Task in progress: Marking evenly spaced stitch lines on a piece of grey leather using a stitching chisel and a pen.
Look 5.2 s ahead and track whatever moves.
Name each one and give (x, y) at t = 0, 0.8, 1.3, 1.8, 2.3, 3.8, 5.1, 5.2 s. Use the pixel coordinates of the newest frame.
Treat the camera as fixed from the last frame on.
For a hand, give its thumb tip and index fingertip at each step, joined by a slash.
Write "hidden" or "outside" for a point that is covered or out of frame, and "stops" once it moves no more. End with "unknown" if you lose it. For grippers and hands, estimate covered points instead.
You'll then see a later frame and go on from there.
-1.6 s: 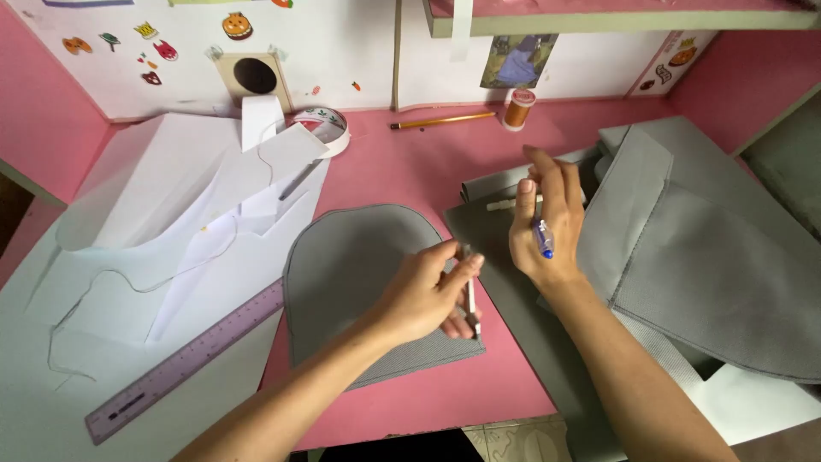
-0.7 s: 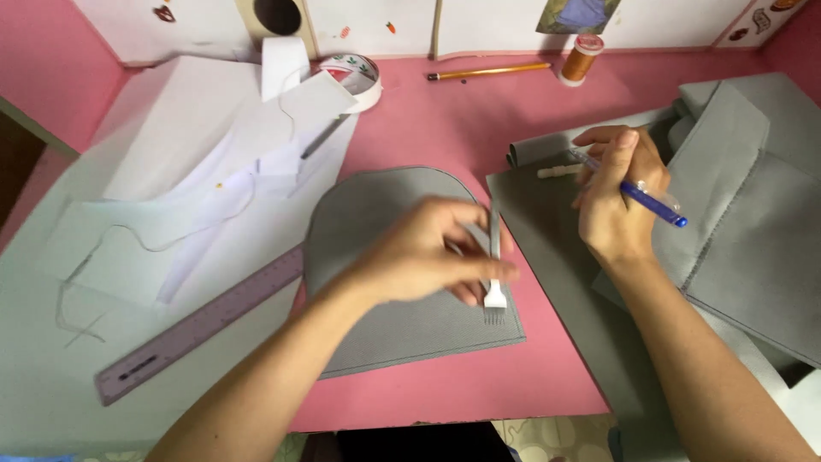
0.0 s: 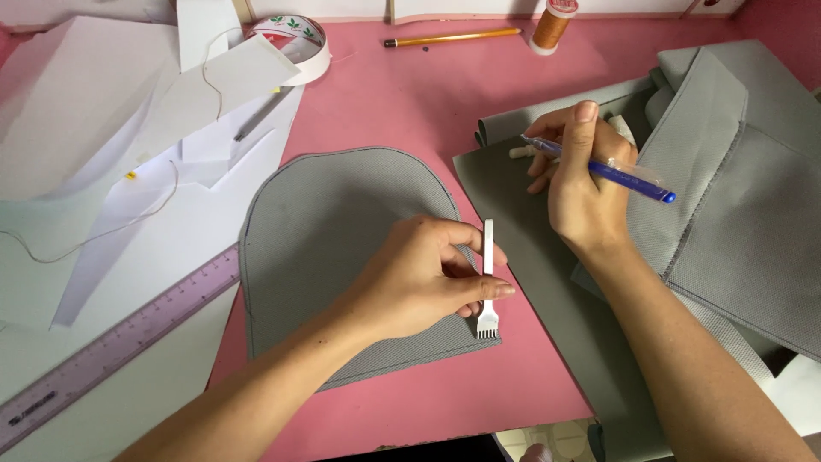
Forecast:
blue ballpoint pen: (600, 169) (604, 165) (602, 164) (742, 175) (632, 334) (622, 338) stops
left hand: (505, 293)/(506, 269) (507, 292)/(493, 283) (509, 295)/(482, 290) (507, 296)/(484, 286) (505, 292)/(489, 284) (503, 294)/(483, 284) stops
right hand: (590, 103)/(528, 138) (587, 101)/(532, 143) (586, 99)/(530, 141) (623, 115)/(646, 173) (506, 308)/(543, 344) (518, 312)/(533, 351) (522, 321)/(542, 362) (519, 317)/(536, 357)

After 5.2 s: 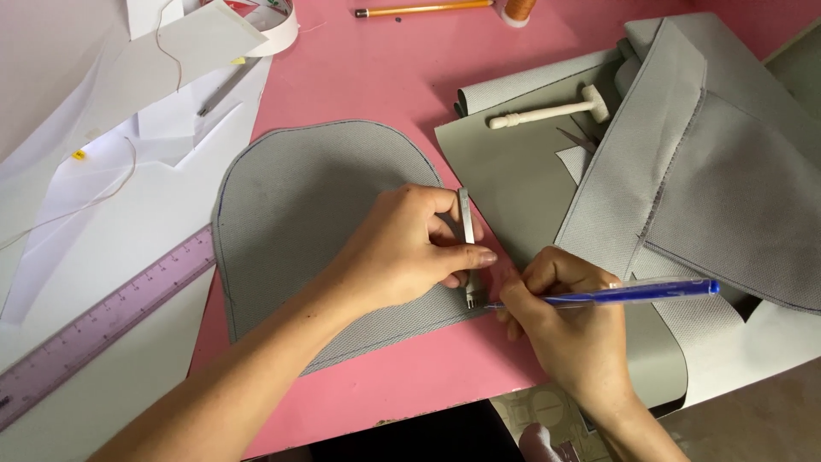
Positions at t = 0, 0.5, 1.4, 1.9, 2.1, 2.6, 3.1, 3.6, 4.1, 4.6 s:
metal stitching chisel: (468, 246) (468, 247) (468, 248) (469, 248) (468, 248) (468, 247) (468, 249) (468, 248) (467, 249) (450, 231)
blue ballpoint pen: (605, 296) (603, 296) (599, 297) (598, 298) (606, 298) (592, 295) (592, 297) (590, 296) (586, 294) (641, 293)
left hand: (495, 259)/(473, 255) (493, 258)/(471, 253) (492, 258)/(471, 257) (493, 258)/(472, 257) (494, 259)/(474, 254) (496, 258)/(473, 254) (496, 261)/(478, 256) (492, 261)/(470, 257) (491, 261)/(478, 256) (478, 236)/(459, 234)
right hand: (508, 281)/(527, 317) (509, 287)/(527, 317) (498, 276)/(521, 318) (504, 281)/(523, 318) (503, 272)/(528, 314) (497, 276)/(520, 315) (501, 287)/(520, 321) (487, 273)/(509, 317) (488, 274)/(510, 314) (554, 249)/(588, 291)

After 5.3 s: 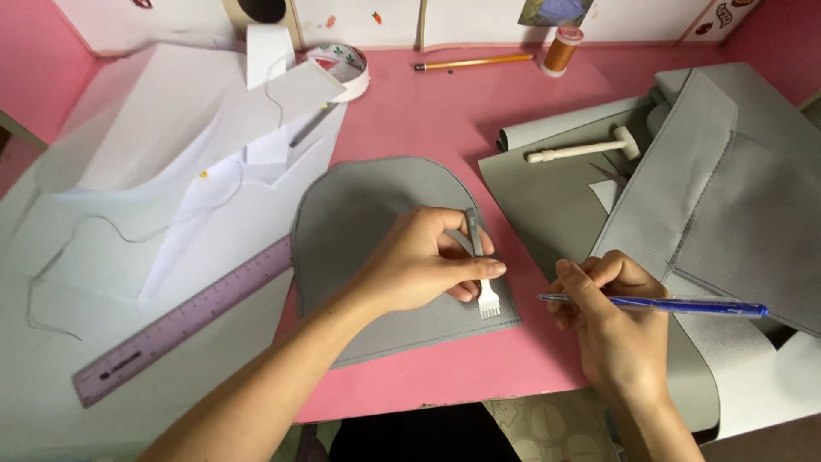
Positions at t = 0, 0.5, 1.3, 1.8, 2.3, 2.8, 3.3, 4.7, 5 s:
blue ballpoint pen: (652, 304) (645, 308) (639, 305) (607, 313) (611, 311) (605, 315) (604, 313) (609, 315) (599, 314)
left hand: (503, 270)/(488, 262) (512, 274)/(498, 272) (505, 275)/(487, 283) (508, 276)/(487, 278) (510, 277)/(489, 277) (507, 277)/(485, 279) (506, 276)/(485, 280) (506, 276)/(484, 278) (504, 275)/(479, 281)
right hand: (563, 266)/(588, 302) (557, 271)/(579, 307) (533, 283)/(572, 318) (520, 293)/(540, 331) (531, 295)/(548, 325) (521, 297)/(538, 333) (522, 297)/(543, 331) (523, 291)/(543, 326) (511, 296)/(532, 333)

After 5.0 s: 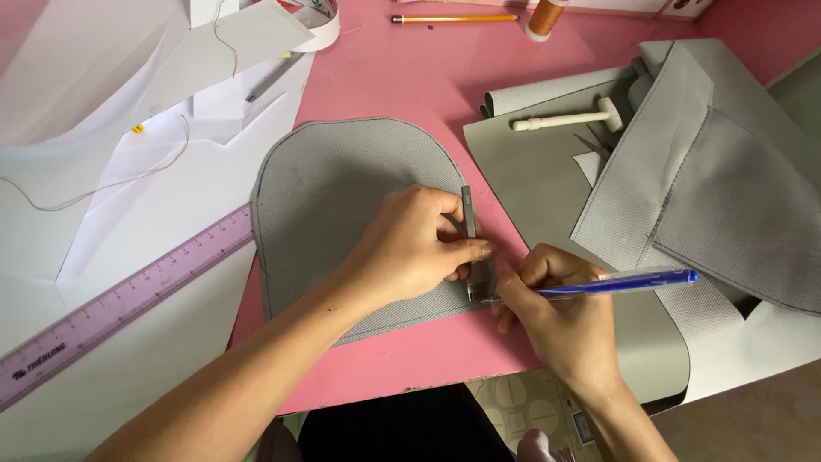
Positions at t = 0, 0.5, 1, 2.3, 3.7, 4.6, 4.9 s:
metal stitching chisel: (470, 241) (469, 241) (470, 241) (470, 243) (451, 245) stops
blue ballpoint pen: (591, 287) (589, 286) (587, 286) (581, 285) (623, 283) (594, 297) (589, 298)
left hand: (493, 248)/(466, 254) (493, 250)/(468, 255) (491, 250)/(467, 255) (488, 251)/(470, 257) (472, 248)/(458, 253) stops
right hand: (499, 270)/(522, 309) (500, 271)/(520, 308) (497, 272)/(518, 309) (489, 268)/(513, 307) (536, 249)/(567, 285) (504, 272)/(525, 306) (500, 273)/(514, 307)

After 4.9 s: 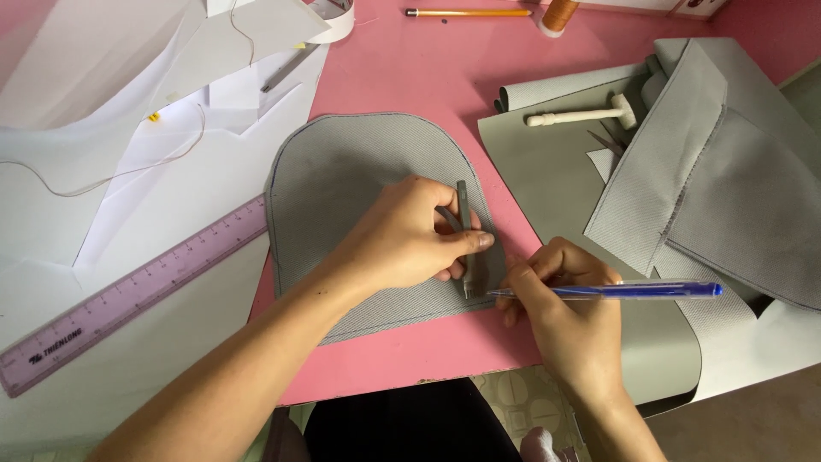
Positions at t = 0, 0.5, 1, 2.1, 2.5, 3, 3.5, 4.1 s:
blue ballpoint pen: (605, 291) (607, 290) (600, 291) (594, 293) (600, 296) (590, 292) (598, 290) (586, 290)
right hand: (515, 266)/(529, 299) (517, 270)/(528, 298) (509, 270)/(533, 310) (504, 271)/(526, 311) (505, 264)/(525, 313) (501, 272)/(520, 313) (507, 267)/(530, 306) (497, 273)/(517, 311)

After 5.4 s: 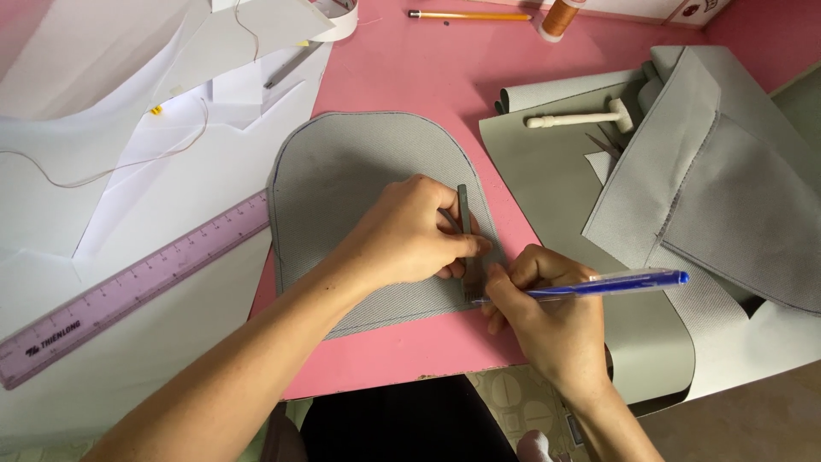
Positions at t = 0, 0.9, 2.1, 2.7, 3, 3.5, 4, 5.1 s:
blue ballpoint pen: (582, 289) (580, 291) (627, 239) (596, 280) (592, 283) (585, 280) (585, 277) (578, 278)
right hand: (491, 268)/(506, 311) (488, 270)/(507, 312) (548, 205)/(572, 246) (505, 252)/(529, 293) (500, 256)/(525, 298) (492, 259)/(514, 297) (497, 263)/(520, 302) (492, 258)/(508, 300)

